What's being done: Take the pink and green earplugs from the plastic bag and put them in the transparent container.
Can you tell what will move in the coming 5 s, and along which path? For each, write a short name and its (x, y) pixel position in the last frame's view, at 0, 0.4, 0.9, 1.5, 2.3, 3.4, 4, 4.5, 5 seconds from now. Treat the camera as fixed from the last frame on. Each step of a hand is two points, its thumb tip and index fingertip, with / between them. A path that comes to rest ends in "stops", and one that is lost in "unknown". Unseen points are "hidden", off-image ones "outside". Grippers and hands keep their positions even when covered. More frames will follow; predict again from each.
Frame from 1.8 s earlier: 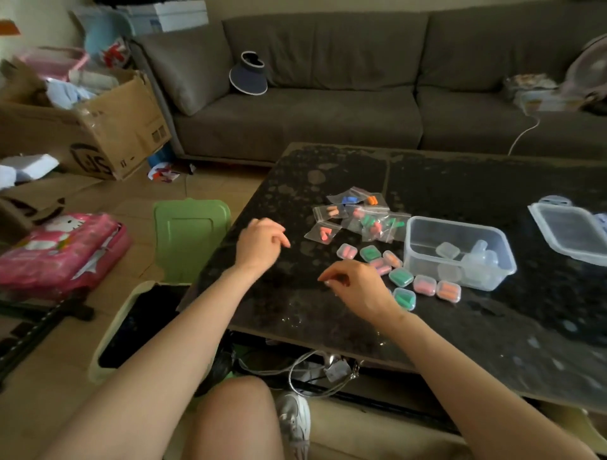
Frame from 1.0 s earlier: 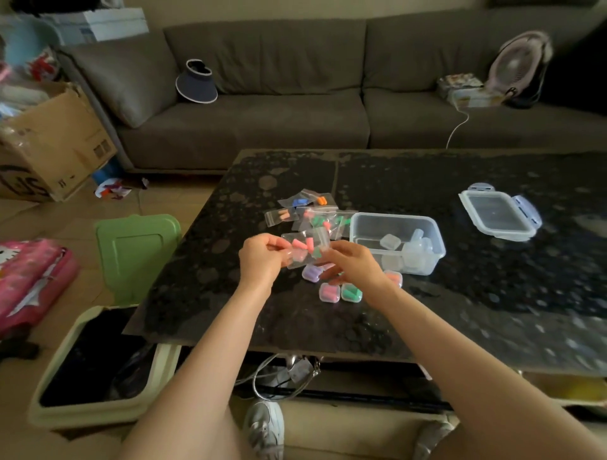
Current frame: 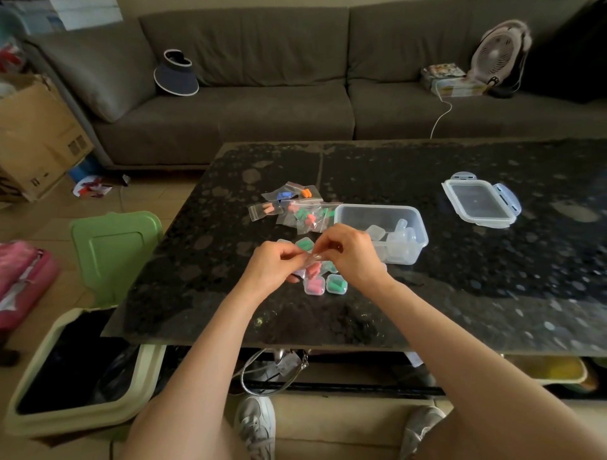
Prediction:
small clear zip bag: (311, 266) (306, 272) (303, 269) (304, 272) (306, 283) (310, 255) (302, 245) (294, 246) (306, 247)
pink foam earplug: (312, 271) (309, 275) hidden hidden (308, 285) (300, 259) hidden hidden (307, 258)
pink foam earplug: (317, 267) (312, 272) hidden hidden (305, 281) hidden hidden (282, 241) (300, 239)
left hand: (312, 255)/(311, 253) (307, 266)/(302, 264) (303, 256)/(305, 260) (308, 257)/(307, 261) (298, 255)/(293, 252) (322, 264)/(315, 261) (290, 233)/(291, 240) (280, 237)/(282, 237) (300, 236)/(289, 228)
right hand: (324, 250)/(316, 250) (312, 256)/(306, 255) (308, 266)/(305, 251) (308, 258)/(310, 254) (312, 267)/(309, 265) (323, 254)/(324, 253) (313, 258)/(302, 251) (309, 266)/(293, 253) (314, 262)/(306, 264)

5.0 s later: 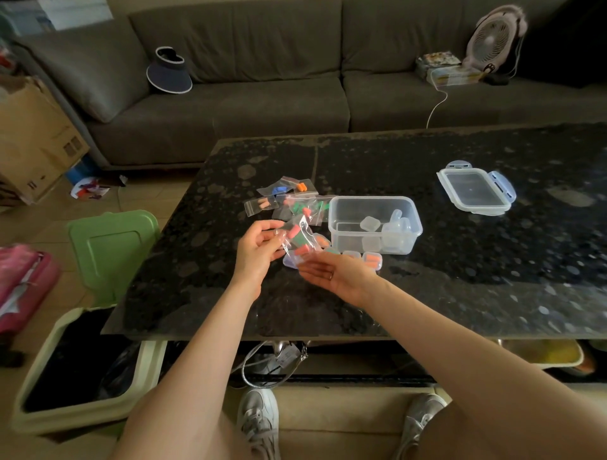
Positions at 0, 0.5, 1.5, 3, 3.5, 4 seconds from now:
small clear zip bag: (299, 239) (297, 252) (292, 237) (282, 247) (267, 268) (248, 272)
pink foam earplug: (302, 250) (302, 260) (303, 277) stops
pink foam earplug: (293, 231) (289, 244) (298, 223) (292, 255) (306, 251) hidden
left hand: (294, 229)/(283, 222) (280, 238)/(278, 236) (301, 244)/(299, 214) (277, 239)/(278, 245) (259, 256)/(249, 254) (311, 277)/(303, 262)
right hand: (309, 255)/(301, 256) (308, 268)/(305, 267) (306, 254)/(304, 254) (298, 265)/(293, 256) (307, 252)/(314, 249) (310, 262)/(308, 259)

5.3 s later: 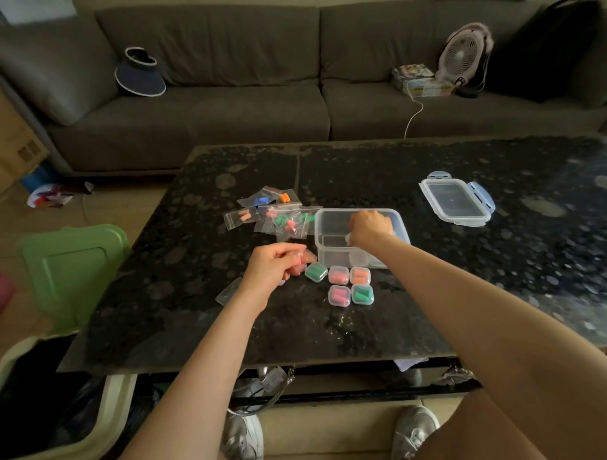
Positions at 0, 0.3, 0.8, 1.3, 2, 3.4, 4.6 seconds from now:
pink foam earplug: hidden hidden hidden hidden hidden (277, 249) (302, 255)
small clear earplug case: hidden (334, 221) (320, 261) (312, 260) (309, 260) (314, 261) (307, 260)
left hand: (297, 252)/(306, 243) (295, 255)/(305, 251) (316, 252)/(320, 261) (322, 254)/(322, 262) (317, 254)/(314, 263) (283, 250)/(288, 242) (295, 249)/(297, 243)
right hand: (351, 237)/(354, 225) (331, 221)/(328, 209) (307, 271)/(308, 246) (302, 276)/(300, 249) (302, 272)/(304, 250) (311, 268)/(316, 245) (305, 265)/(316, 241)

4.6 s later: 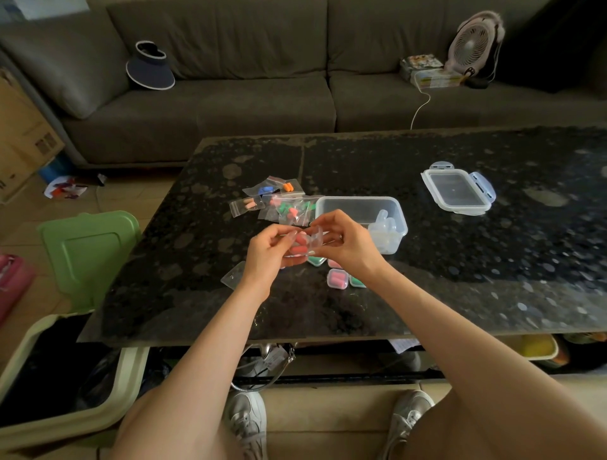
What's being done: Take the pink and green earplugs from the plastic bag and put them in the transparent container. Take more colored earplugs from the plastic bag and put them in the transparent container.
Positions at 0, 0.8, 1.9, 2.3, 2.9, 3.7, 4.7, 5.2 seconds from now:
small clear zip bag: (233, 276) (233, 276) (252, 275) (152, 268) hidden hidden hidden hidden
pink foam earplug: (299, 249) hidden hidden (306, 279) stops
pink foam earplug: (302, 239) hidden hidden (306, 275) stops
small clear earplug case: (306, 243) (309, 245) (307, 269) (307, 277) stops
larger clear zip bag: (294, 213) (294, 213) (294, 213) (294, 213) (294, 213) (295, 213) (299, 244) (305, 248)
pair of pink earplugs: (294, 212) (294, 212) (294, 212) (294, 212) (294, 212) hidden (297, 252) (303, 256)
left hand: (295, 233)/(297, 228) (308, 237)/(309, 241) (259, 279)/(243, 259) (142, 244)/(152, 246) (64, 326)/(69, 327) (296, 226)/(294, 215) (285, 250)/(277, 237) (325, 258)/(303, 240)
right hand: (303, 248)/(315, 225) (303, 250)/(300, 229) (275, 267)/(278, 258) (211, 273)/(210, 266) (190, 288)/(186, 284) (312, 240)/(307, 239) (321, 236)/(316, 238) (307, 235)/(310, 248)

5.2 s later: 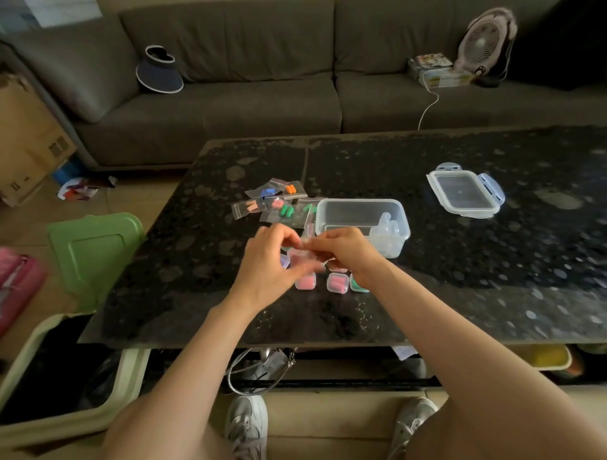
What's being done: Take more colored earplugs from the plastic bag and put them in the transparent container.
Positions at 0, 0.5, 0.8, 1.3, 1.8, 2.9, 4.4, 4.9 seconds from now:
larger clear zip bag: (303, 252) (300, 254) (295, 263) (288, 272) (292, 286) (294, 281) (291, 252) (295, 254)
pair of pink earplugs: (302, 260) (298, 263) (295, 268) (290, 276) (294, 287) (290, 283) (290, 253) (293, 255)
left hand: (323, 263)/(300, 244) (286, 235)/(293, 233) (294, 241)/(296, 243) (301, 248)/(283, 253) (307, 255)/(284, 263) (289, 237)/(292, 249) (283, 247)/(284, 241) (287, 244)/(285, 242)
right hand: (305, 239)/(309, 251) (306, 240)/(310, 233) (304, 248)/(305, 235) (296, 249)/(300, 241) (290, 265)/(299, 253) (285, 257)/(295, 257) (308, 251)/(303, 248) (303, 255)/(299, 251)

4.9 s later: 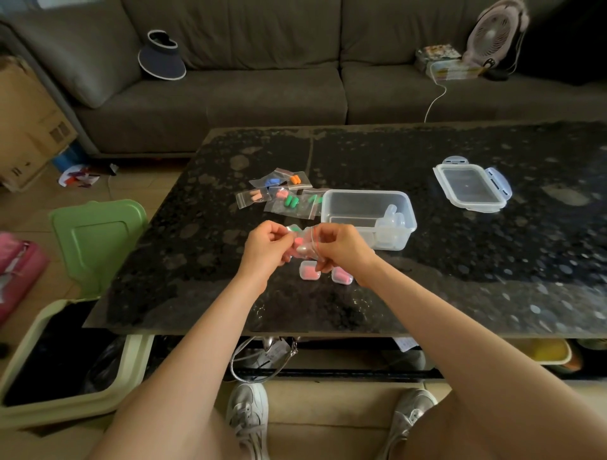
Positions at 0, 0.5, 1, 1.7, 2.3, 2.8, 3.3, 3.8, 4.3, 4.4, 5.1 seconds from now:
larger clear zip bag: (302, 244) (297, 244) (293, 239) (251, 264) stops
pair of pink earplugs: (299, 245) (294, 244) (302, 241) (318, 233) (319, 229) (313, 229) (313, 238) hidden hidden hidden hidden
small clear earplug case: hidden hidden hidden hidden hidden hidden (347, 213) (331, 234) (327, 235) (330, 228) (314, 239)
left hand: (293, 234)/(291, 232) (292, 223)/(291, 234) (275, 225)/(272, 231) (282, 227)/(279, 220) (323, 223)/(322, 223) (317, 223)/(317, 223) (319, 226)/(318, 229) (326, 240)/(324, 229) (328, 243)/(318, 223) (329, 244)/(319, 219) (325, 244)/(314, 228)
right hand: (309, 245)/(305, 241) (300, 251)/(304, 250) (310, 244)/(311, 241) (309, 233)/(322, 235) (360, 217)/(362, 215) (357, 232)/(363, 219) (341, 202)/(346, 199) (333, 230)/(333, 235) (329, 228)/(325, 229) (334, 226)/(329, 225) (315, 231)/(313, 239)

